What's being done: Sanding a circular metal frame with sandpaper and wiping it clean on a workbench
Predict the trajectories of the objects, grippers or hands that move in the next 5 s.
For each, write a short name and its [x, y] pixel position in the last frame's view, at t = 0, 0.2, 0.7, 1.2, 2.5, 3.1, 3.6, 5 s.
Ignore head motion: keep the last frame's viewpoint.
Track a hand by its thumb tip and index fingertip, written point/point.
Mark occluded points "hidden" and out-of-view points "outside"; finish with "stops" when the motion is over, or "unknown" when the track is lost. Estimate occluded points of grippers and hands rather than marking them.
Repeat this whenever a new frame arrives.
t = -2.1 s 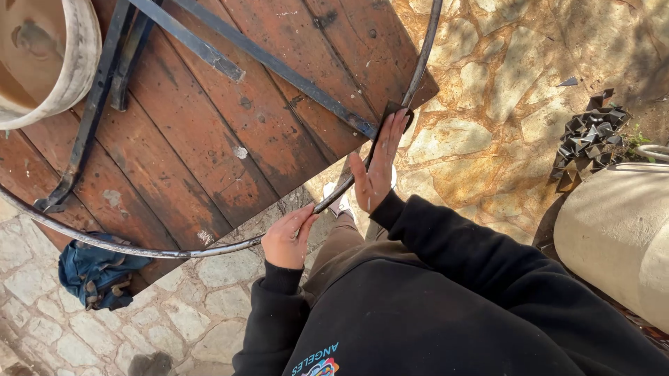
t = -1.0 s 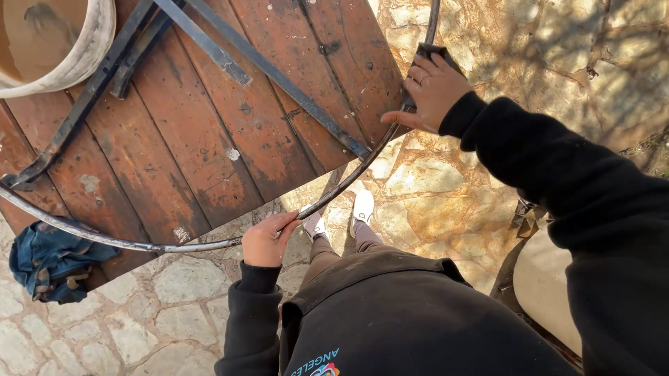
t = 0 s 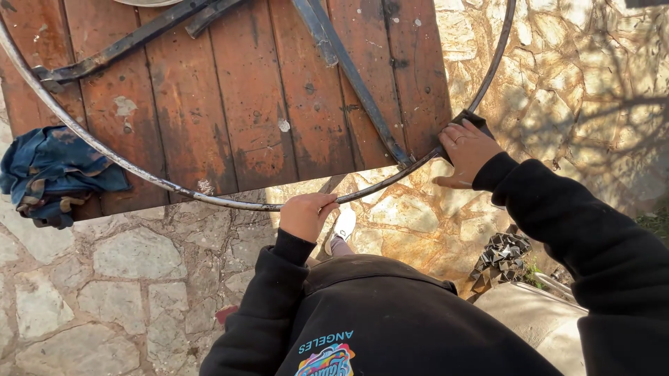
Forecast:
dark sandpaper sheet: [466, 128] [445, 148] [453, 147] [456, 145] [425, 165] [393, 177] [441, 145] [479, 110]
left hand: [336, 204]/[336, 198] [337, 203]/[338, 197] [342, 203]/[342, 198] [344, 204]/[344, 199] [340, 209]/[341, 197] [330, 217]/[329, 191] [327, 209]/[328, 201] [311, 209]/[306, 206]
right hand: [427, 196]/[434, 144] [426, 203]/[426, 150] [439, 196]/[431, 148] [453, 188]/[432, 148] [408, 203]/[406, 156] [356, 189]/[394, 158] [416, 139]/[452, 137] [419, 138]/[444, 116]

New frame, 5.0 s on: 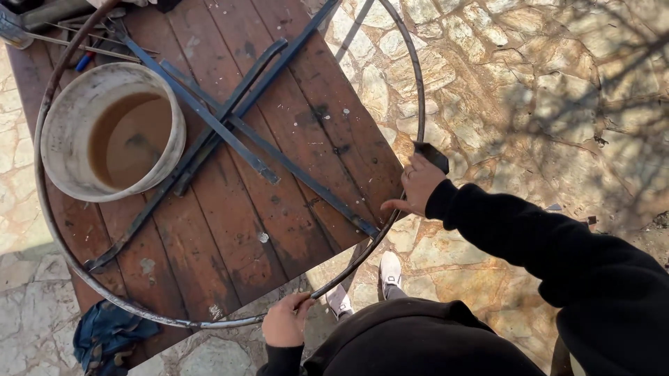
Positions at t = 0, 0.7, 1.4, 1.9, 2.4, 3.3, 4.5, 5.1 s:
dark sandpaper sheet: [431, 159] [435, 159] [426, 175] [394, 235] [427, 194] [419, 202] [414, 195] [415, 174]
left hand: [312, 299]/[309, 296] [310, 302]/[306, 297] [312, 303]/[311, 295] [314, 301]/[313, 293] [314, 301]/[312, 294] [322, 296]/[318, 290] [325, 290]/[321, 286] [335, 278]/[306, 271]
right hand: [382, 205]/[406, 172] [393, 225]/[400, 176] [388, 236]/[395, 188] [379, 277]/[382, 218] [386, 250]/[397, 208] [400, 245]/[401, 205] [391, 236]/[401, 205] [404, 219]/[401, 192]

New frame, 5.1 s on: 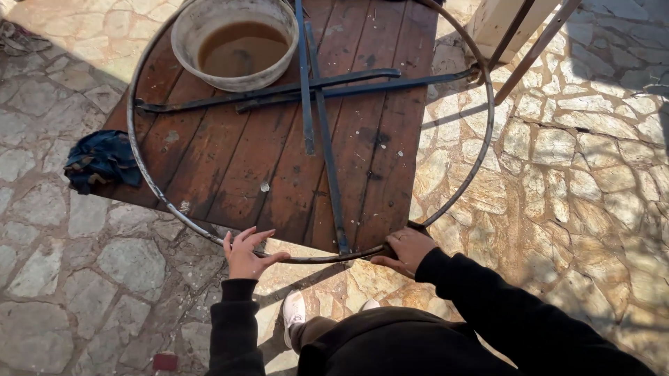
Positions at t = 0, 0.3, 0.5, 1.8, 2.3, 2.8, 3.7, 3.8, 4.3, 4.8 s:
dark sandpaper sheet: [412, 233] [425, 234] [392, 249] [396, 234] [406, 235] [391, 237] [433, 219] [463, 192] [446, 207] [481, 151]
left hand: [288, 257]/[273, 232] [291, 261]/[272, 232] [292, 263]/[272, 232] [291, 263]/[278, 237] [292, 265]/[283, 244] [295, 263]/[286, 244] [296, 265]/[288, 246] [294, 267]/[285, 246] [284, 269]/[273, 247] [285, 266]/[270, 241]
right hand: [376, 257]/[390, 239] [381, 260]/[394, 238] [362, 272]/[371, 248] [375, 231]/[407, 223] [388, 227]/[422, 231] [368, 228]/[405, 229] [397, 207]/[427, 214] [425, 184]/[451, 189] [420, 209]/[442, 191] [456, 155]/[470, 142]

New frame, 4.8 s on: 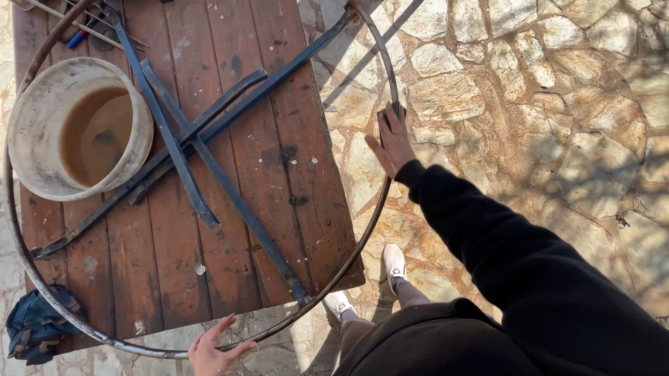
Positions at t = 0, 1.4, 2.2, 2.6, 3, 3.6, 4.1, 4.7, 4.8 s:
dark sandpaper sheet: [392, 118] [385, 182] [376, 240] [372, 223] [384, 168] [380, 202] [378, 181] [389, 104] [391, 122]
left hand: [256, 334]/[234, 312] [263, 329]/[239, 306] [360, 264]/[338, 256] [354, 257]/[340, 262] [355, 255]/[341, 262] [354, 259]/[341, 264] [357, 258]/[342, 264] [355, 261]/[342, 266] [353, 262]/[341, 266]
right hand: [366, 138]/[378, 111] [387, 173]/[395, 143] [367, 245]/[359, 229] [377, 240]/[361, 216] [401, 211]/[371, 163] [400, 242]/[369, 189] [386, 231]/[366, 177] [370, 131]/[382, 92] [376, 147]/[386, 105]

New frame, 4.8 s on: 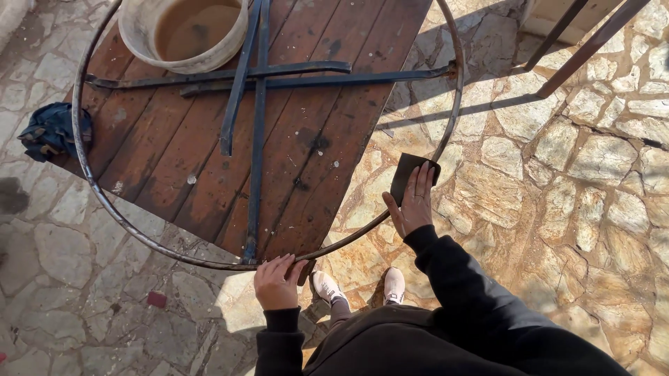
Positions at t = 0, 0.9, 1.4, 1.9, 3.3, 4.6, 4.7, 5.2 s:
dark sandpaper sheet: [414, 176] [431, 149] [442, 121] [444, 111] [418, 172] [440, 124] [444, 114] [448, 71]
right hand: [387, 187]/[420, 160] [400, 155]/[437, 135] [416, 133]/[442, 114] [416, 129]/[441, 105] [405, 193]/[421, 180] [426, 133]/[447, 104] [424, 128]/[446, 99] [428, 92]/[449, 67]

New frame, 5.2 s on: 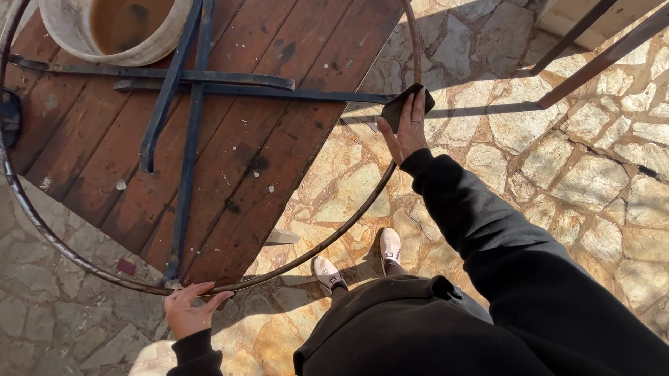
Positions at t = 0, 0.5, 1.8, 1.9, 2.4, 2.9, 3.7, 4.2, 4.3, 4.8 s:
dark sandpaper sheet: [407, 107] [386, 167] [407, 118] [387, 156] [413, 139] [414, 126] [420, 145] [405, 154] [413, 163] [394, 172]
right hand: [380, 129]/[409, 101] [360, 183]/[394, 143] [372, 144]/[404, 112] [368, 168]/[398, 137] [459, 114]/[401, 122] [458, 92]/[407, 107] [453, 101]/[412, 125] [438, 121]/[391, 142] [445, 125]/[406, 142] [430, 137]/[389, 154]

